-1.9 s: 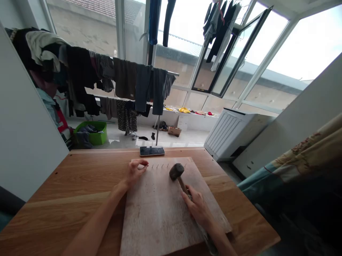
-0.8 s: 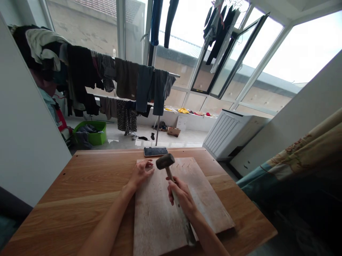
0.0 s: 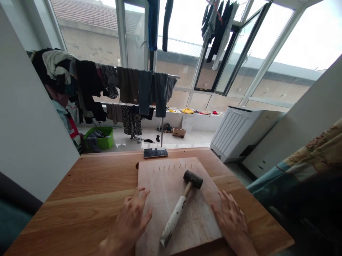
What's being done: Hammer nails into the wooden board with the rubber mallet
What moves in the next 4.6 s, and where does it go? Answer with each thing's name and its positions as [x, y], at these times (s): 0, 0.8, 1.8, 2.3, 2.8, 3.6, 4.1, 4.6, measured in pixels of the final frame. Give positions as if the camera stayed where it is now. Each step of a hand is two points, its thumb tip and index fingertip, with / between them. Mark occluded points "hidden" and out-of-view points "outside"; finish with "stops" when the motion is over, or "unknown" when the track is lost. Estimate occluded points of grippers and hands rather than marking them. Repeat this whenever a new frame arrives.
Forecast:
wooden board: [175, 201] [186, 198] [161, 206] [161, 206] [161, 206] [161, 206] [162, 207] [129, 209]
left hand: [149, 207]/[151, 194] [161, 206]/[162, 193] [141, 172]/[142, 170] [146, 171]/[148, 170] [153, 169]/[154, 168] [151, 172]/[156, 169] [122, 215]/[128, 205] [79, 226]/[82, 213]

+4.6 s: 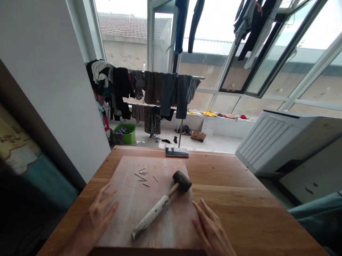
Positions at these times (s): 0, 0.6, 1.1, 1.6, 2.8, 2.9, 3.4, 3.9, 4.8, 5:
rubber mallet: [165, 201] [165, 201] [165, 201] [212, 216] [223, 214] [222, 215] [226, 217] [230, 222] [222, 198] [220, 198]
wooden board: [151, 198] [139, 198] [179, 202] stops
metal nail: hidden hidden hidden hidden [179, 178] [181, 178] [204, 168] stops
left hand: [114, 200]/[116, 191] [105, 200]/[103, 194] [150, 200]/[152, 189] [164, 194]/[165, 180] [168, 185]/[175, 186] [170, 183]/[177, 186] [203, 169]/[205, 170] [203, 173]/[207, 174] [203, 173]/[206, 170] [203, 174]/[207, 170]
right hand: [196, 222]/[193, 203] [183, 218]/[180, 206] [215, 217]/[212, 205] [209, 212]/[207, 215] [224, 216]/[224, 206] [223, 217]/[224, 206] [224, 214]/[220, 207] [222, 208]/[223, 209] [215, 185]/[216, 177] [214, 187]/[213, 178]

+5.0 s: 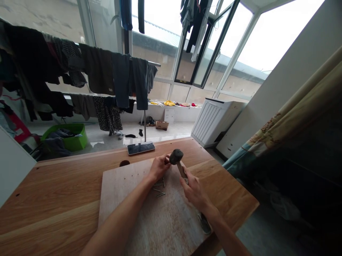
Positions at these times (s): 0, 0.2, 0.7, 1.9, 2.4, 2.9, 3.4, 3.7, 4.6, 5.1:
rubber mallet: [187, 183] [192, 188] [192, 190] [190, 190] [181, 186] [191, 195] [192, 195] [192, 194] [180, 192] [187, 199]
metal nail: hidden hidden [168, 189] [163, 162] [162, 164] stops
left hand: [170, 165]/[173, 160] [167, 165]/[169, 160] [165, 186]/[163, 190] [164, 165]/[167, 160] [163, 165]/[165, 157] [159, 182]/[161, 178] [158, 164]/[159, 164] [157, 167]/[158, 167] [157, 170]/[157, 164] [154, 184]/[155, 184]
right hand: [181, 176]/[179, 167] [185, 177]/[183, 177] [185, 178]/[186, 183] [183, 179]/[180, 177] [174, 179]/[172, 168] [186, 182]/[184, 184] [187, 182]/[187, 187] [187, 182]/[186, 187] [174, 184]/[171, 173] [182, 187]/[178, 189]

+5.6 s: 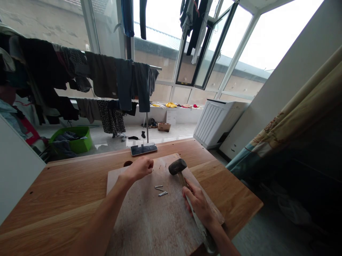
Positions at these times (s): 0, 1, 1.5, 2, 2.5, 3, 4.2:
rubber mallet: [189, 198] [173, 191] [183, 199] [184, 199] [183, 199] [173, 192] [185, 201]
metal nail: hidden hidden [159, 187] [146, 171] stops
left hand: [149, 170]/[151, 172] [155, 171]/[155, 171] [155, 186]/[155, 184] [144, 174]/[145, 175] [148, 173]/[149, 174] [149, 173]/[147, 172] [154, 189]/[159, 191]
right hand: [183, 188]/[179, 187] [167, 183]/[165, 171] [177, 190]/[174, 180] [178, 190]/[174, 193] [178, 189]/[173, 185] [167, 186]/[165, 174] [179, 192]/[175, 182]

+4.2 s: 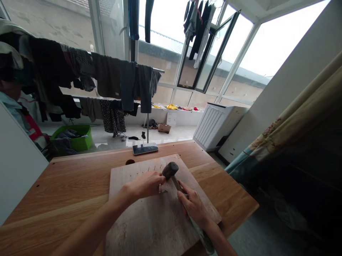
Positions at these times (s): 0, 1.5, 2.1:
rubber mallet: [184, 199] [174, 195] [185, 200]
metal nail: [161, 188] hidden [143, 172]
left hand: [155, 187]/[160, 189] [145, 173]/[145, 168] [165, 194]/[166, 197]
right hand: [178, 190]/[175, 181] [168, 187]/[166, 177] [179, 192]/[176, 183]

